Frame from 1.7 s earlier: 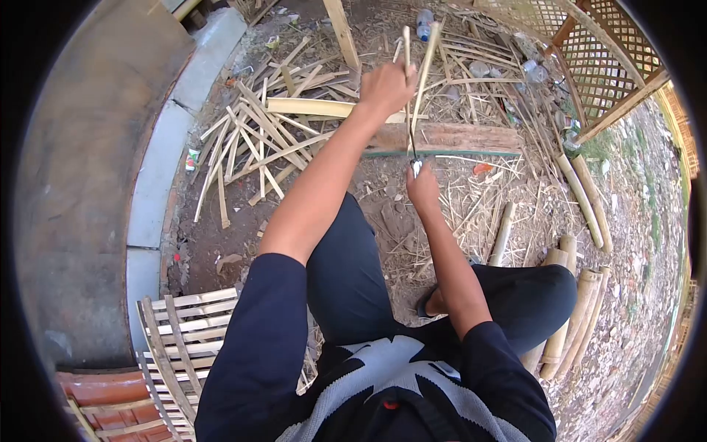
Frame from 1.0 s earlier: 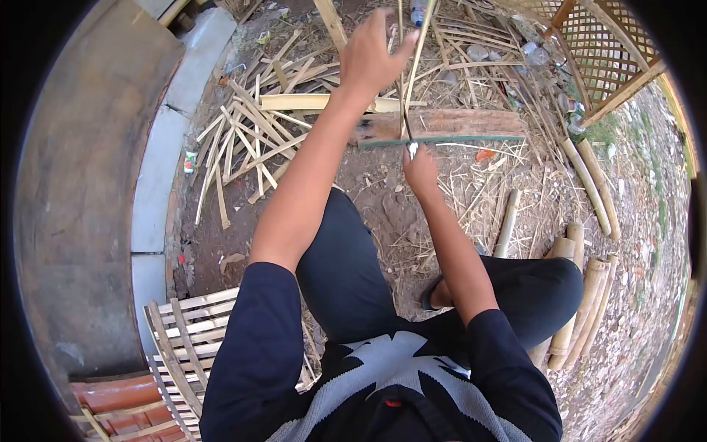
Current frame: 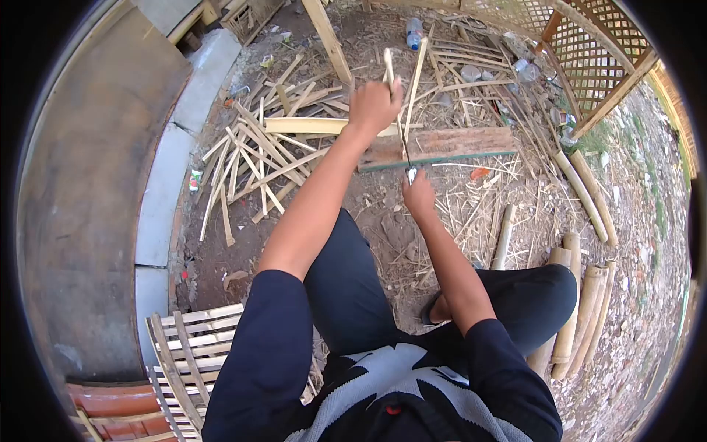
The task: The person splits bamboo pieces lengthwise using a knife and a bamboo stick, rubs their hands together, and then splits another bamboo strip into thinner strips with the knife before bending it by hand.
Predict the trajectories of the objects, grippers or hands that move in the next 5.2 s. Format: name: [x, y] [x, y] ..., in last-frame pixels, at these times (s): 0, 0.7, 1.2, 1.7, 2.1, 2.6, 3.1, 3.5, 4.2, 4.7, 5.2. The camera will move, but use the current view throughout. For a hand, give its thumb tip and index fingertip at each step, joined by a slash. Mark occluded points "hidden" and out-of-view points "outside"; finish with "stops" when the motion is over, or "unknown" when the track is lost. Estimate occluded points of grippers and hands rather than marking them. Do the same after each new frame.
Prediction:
machete knife with a white handle: [407, 152] [411, 152] [402, 151] [408, 125] [403, 137] [409, 150] [412, 152] [414, 149] [412, 147] [406, 160] [401, 162]
wide bamboo slat: [394, 102] [393, 89] [396, 96] [396, 63] [387, 75] [395, 94] [406, 91] [409, 92] [405, 89] [383, 88] [393, 92]
thin bamboo strip: [415, 86] [413, 77] [416, 82] [424, 55] [410, 63] [417, 79] [433, 78] [433, 84] [432, 80] [408, 79] [414, 79]
left hand: [399, 80]/[384, 95] [398, 81]/[385, 91] [403, 86]/[391, 88] [404, 49]/[399, 39] [386, 57]/[376, 50] [401, 81]/[391, 73] [380, 40]/[372, 30] [414, 68]/[402, 51] [408, 67]/[403, 63] [380, 60]/[376, 68] [398, 67]/[387, 77]
right hand: [403, 176]/[418, 178] [410, 173]/[424, 174] [400, 172]/[414, 173] [403, 149]/[419, 150] [402, 157]/[415, 162] [408, 172]/[422, 174] [410, 171]/[424, 172] [409, 172]/[424, 174] [406, 166]/[417, 171] [402, 178]/[414, 182] [399, 184]/[412, 184]

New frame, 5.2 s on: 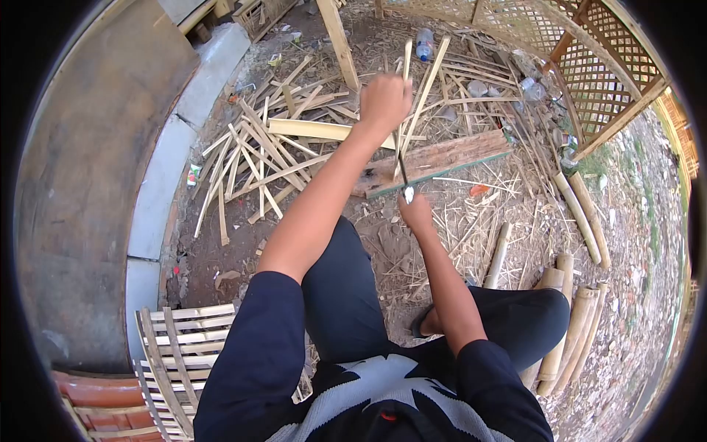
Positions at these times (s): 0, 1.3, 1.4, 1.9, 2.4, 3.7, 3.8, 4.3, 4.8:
machete knife with a white handle: [403, 175] [415, 178] [416, 170] [418, 174] [430, 140] [416, 177] [414, 172] [429, 151] [428, 144]
wide bamboo slat: [403, 105] [412, 108] [415, 104] [425, 110] [457, 81] [420, 115] [425, 105] [425, 77] [435, 79]
thin bamboo strip: [425, 94] [436, 100] [439, 95] [445, 100] [487, 85] [446, 103] [448, 100] [464, 79] [466, 79]
left hand: [411, 81]/[399, 89] [420, 90]/[404, 102] [421, 87]/[406, 100] [432, 90]/[417, 70] [408, 56]/[401, 43] [437, 78]/[416, 56] [437, 69]/[419, 61] [437, 57]/[429, 70] [448, 58]/[432, 73]
right hand: [400, 196]/[412, 198] [409, 197]/[421, 200] [411, 194]/[423, 197] [411, 194]/[423, 200] [418, 173]/[429, 179] [411, 203]/[423, 206] [412, 200]/[423, 203] [419, 179]/[430, 184] [421, 171]/[434, 176]

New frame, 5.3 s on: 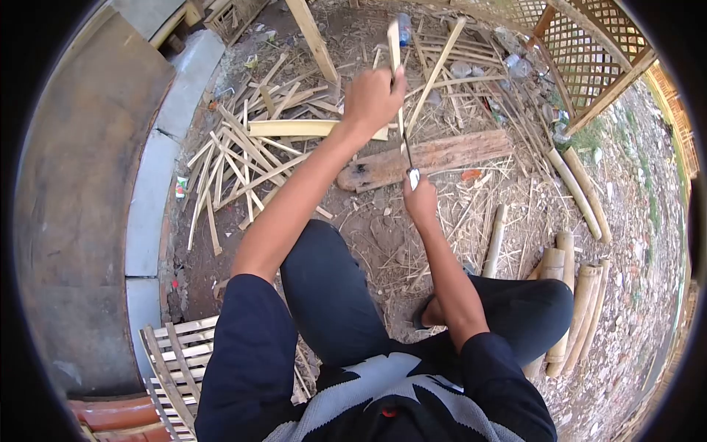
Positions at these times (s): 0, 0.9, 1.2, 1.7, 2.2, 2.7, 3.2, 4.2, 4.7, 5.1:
machete knife with a white handle: [409, 155] [410, 169] [405, 147] [403, 190] [402, 208] [401, 215] stops
wide bamboo slat: [398, 86] [400, 98] [406, 62] [376, 101] [364, 105] [357, 103] [347, 87] [370, 88] [398, 162] [406, 164]
thin bamboo strip: [435, 73] [429, 88] [439, 60] [396, 115] [396, 115] [396, 115] [402, 109] [419, 49] [412, 28] [375, 66]
left hand: [404, 69]/[388, 90] [405, 83]/[391, 92] [413, 57]/[398, 74] [375, 86]/[364, 101] [362, 90]/[350, 105] [354, 87]/[343, 100] [346, 75]/[341, 80] [363, 67]/[356, 75] [373, 55]/[351, 50] [352, 59]/[362, 60]
right hand: [407, 175]/[418, 179] [406, 185]/[418, 191] [401, 172]/[416, 176] [400, 214]/[414, 214] [403, 246]/[415, 245] [413, 210]/[421, 208] [398, 167]/[404, 170] [490, 79]/[483, 90] [520, 100]/[508, 112] [496, 117]/[489, 132]

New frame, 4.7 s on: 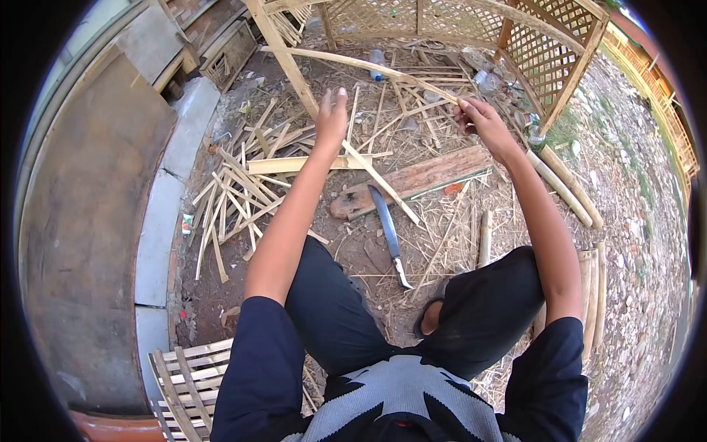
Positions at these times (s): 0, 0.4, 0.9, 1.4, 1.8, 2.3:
thin bamboo strip: [362, 64] [340, 97] [341, 96] stops
left hand: [342, 90]/[326, 89] [326, 95]/[334, 95] [329, 95]/[337, 94] [343, 97]/[348, 95] [341, 95]/[345, 91] [351, 98]/[355, 96]
right hand: [463, 103]/[456, 115] [445, 122]/[442, 136] [438, 124]/[439, 134] [430, 132]/[447, 147] [426, 133]/[444, 147] [426, 137]/[440, 145]

